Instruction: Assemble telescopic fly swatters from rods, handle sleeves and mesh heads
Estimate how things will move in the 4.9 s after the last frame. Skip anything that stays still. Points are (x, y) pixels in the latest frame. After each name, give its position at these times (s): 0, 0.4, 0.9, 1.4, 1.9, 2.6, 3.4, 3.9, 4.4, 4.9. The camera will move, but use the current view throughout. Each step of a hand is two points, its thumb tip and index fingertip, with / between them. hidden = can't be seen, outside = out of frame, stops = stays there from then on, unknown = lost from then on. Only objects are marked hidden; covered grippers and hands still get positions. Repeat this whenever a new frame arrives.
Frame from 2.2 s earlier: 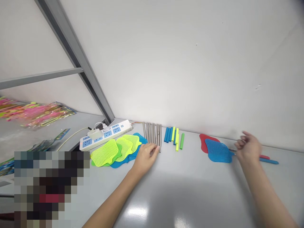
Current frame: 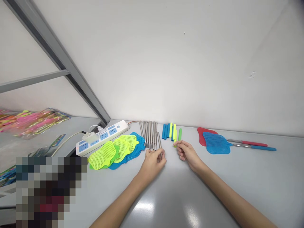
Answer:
metal telescopic rod: (160, 144) (171, 143) (182, 148) (182, 150) (184, 148) (183, 148) (183, 147) (186, 148) (192, 155) (198, 156)
neon yellow mesh head: (129, 141) (129, 141) (129, 141) (129, 141) (128, 141) (140, 140) (145, 139) (156, 138) (173, 152) (176, 153)
left hand: (163, 156)/(166, 159) (170, 161)/(173, 162) (174, 164)/(179, 158) (159, 149)/(162, 149) (147, 145)/(146, 140) (157, 151)/(156, 140) (151, 148)/(156, 140) (154, 151)/(161, 141) (169, 167)/(182, 164) (170, 155)/(169, 146)
right hand: (178, 145)/(176, 145) (177, 144)/(173, 146) (179, 141)/(175, 146) (184, 139)/(180, 144) (185, 139)/(181, 143) (185, 138)/(182, 143) (185, 138)/(182, 143) (190, 141)/(185, 145) (191, 149)/(183, 153) (191, 149)/(185, 149)

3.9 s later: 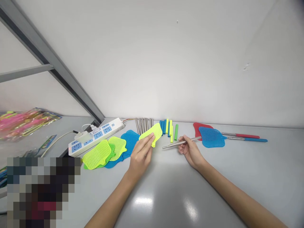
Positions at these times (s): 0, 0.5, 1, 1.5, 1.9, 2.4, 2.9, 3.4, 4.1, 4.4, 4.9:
metal telescopic rod: (181, 143) (187, 150) (193, 151) (189, 146) (193, 143) (193, 142) (190, 143) (190, 149) (185, 157) (183, 154) (182, 153)
neon yellow handle sleeve: (171, 127) (171, 127) (171, 127) (171, 127) (171, 127) (171, 127) (171, 127) (171, 125) (178, 116) stops
neon yellow mesh head: (151, 135) (168, 148) (172, 148) (177, 160) (164, 149) (126, 137) (135, 135) (132, 136) stops
left hand: (149, 148)/(156, 137) (165, 163)/(177, 160) (165, 152)/(165, 142) (176, 165)/(183, 164) (165, 152)/(164, 144) (130, 137)/(117, 132) (138, 131)/(134, 129) (174, 128)/(171, 128) (180, 116)/(180, 119) (178, 118)/(173, 109) (179, 119)/(174, 108)
right hand: (185, 136)/(181, 140) (186, 144)/(178, 148) (186, 144)/(181, 145) (193, 140)/(184, 143) (193, 141)/(188, 137) (193, 140)/(188, 137) (194, 139)/(187, 141) (192, 140)/(189, 150) (186, 147)/(183, 156) (185, 147)/(183, 155) (184, 146)/(181, 155)

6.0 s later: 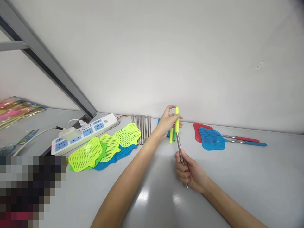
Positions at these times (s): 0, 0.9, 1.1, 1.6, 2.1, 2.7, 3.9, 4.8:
metal telescopic rod: (182, 159) (182, 159) (182, 159) (183, 159) (185, 160) (186, 162) (186, 166) (177, 156)
neon yellow handle sleeve: (177, 120) (177, 130) (178, 131) (179, 135) (181, 136) (182, 141) (184, 146) (168, 132)
left hand: (181, 115)/(178, 108) (179, 115)/(178, 120) (180, 117)/(179, 121) (181, 121)/(179, 125) (182, 123)/(181, 126) (182, 126)/(181, 132) (184, 129)/(182, 137) (168, 116)/(166, 124)
right hand: (183, 150)/(181, 161) (183, 150)/(181, 162) (184, 150)/(181, 161) (184, 149)/(182, 159) (185, 149)/(181, 158) (188, 150)/(183, 159) (193, 149)/(186, 166) (181, 155)/(179, 167)

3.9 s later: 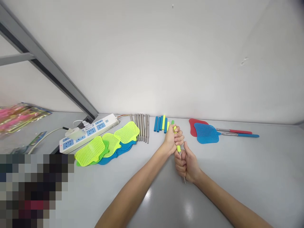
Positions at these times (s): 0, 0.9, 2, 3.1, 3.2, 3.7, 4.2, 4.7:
metal telescopic rod: (181, 158) (171, 149) (172, 151) (176, 151) (175, 151) (181, 150) (177, 147) (177, 148)
neon yellow handle sleeve: (177, 139) (163, 127) (166, 132) (204, 147) (203, 147) (201, 157) (200, 153) (199, 153)
left hand: (178, 125)/(176, 132) (162, 114)/(161, 121) (164, 118)/(161, 127) (206, 150)/(202, 152) (205, 149)/(202, 150) (172, 137)/(174, 135) (139, 140)/(130, 123) (134, 139)/(123, 124)
right hand: (187, 143)/(180, 158) (175, 148)/(174, 158) (174, 152)/(177, 163) unknown

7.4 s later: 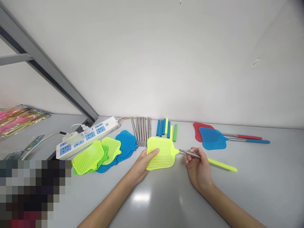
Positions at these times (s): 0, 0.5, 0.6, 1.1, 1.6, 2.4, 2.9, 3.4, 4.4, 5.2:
metal telescopic rod: (193, 155) (193, 155) (192, 155) (192, 156) (192, 156) (183, 141) (177, 142) (177, 142) (189, 151) (181, 149)
neon yellow handle sleeve: (222, 165) (222, 164) (221, 163) (221, 159) (220, 158) (206, 141) (199, 143) (198, 141) (221, 151) (206, 151)
neon yellow mesh head: (161, 153) (161, 153) (160, 153) (160, 156) (160, 156) (155, 142) (151, 143) (151, 143) (156, 153) (151, 149)
left hand: (159, 150)/(163, 146) (159, 150)/(163, 145) (158, 150)/(163, 146) (161, 152)/(165, 149) (160, 152)/(164, 149) (144, 140)/(142, 137) (146, 144)/(146, 139) (149, 147)/(145, 136) (148, 144)/(150, 146) (144, 140)/(146, 141)
right hand: (200, 149)/(194, 153) (198, 149)/(193, 154) (197, 148)/(193, 154) (196, 148)/(193, 157) (195, 148)/(191, 155) (199, 139)/(195, 139) (197, 141)/(191, 142) (195, 143)/(186, 144) (195, 142)/(194, 150) (190, 144)/(187, 146)

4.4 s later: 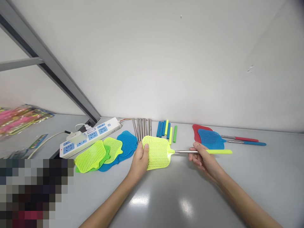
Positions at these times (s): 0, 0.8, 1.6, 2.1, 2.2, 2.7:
metal telescopic rod: (188, 152) (181, 150) (173, 147) stops
neon yellow handle sleeve: (219, 152) (205, 152) (192, 149) stops
neon yellow mesh head: (157, 153) (153, 149) (149, 145) stops
left hand: (149, 145)/(150, 147) (146, 140)/(147, 141) (144, 144)/(142, 135) (146, 148)/(142, 141) (146, 148)/(142, 141) (148, 149)/(145, 142)
right hand: (194, 143)/(193, 151) (189, 145)/(186, 147) (209, 142)/(202, 142) (215, 147)/(210, 146) stops

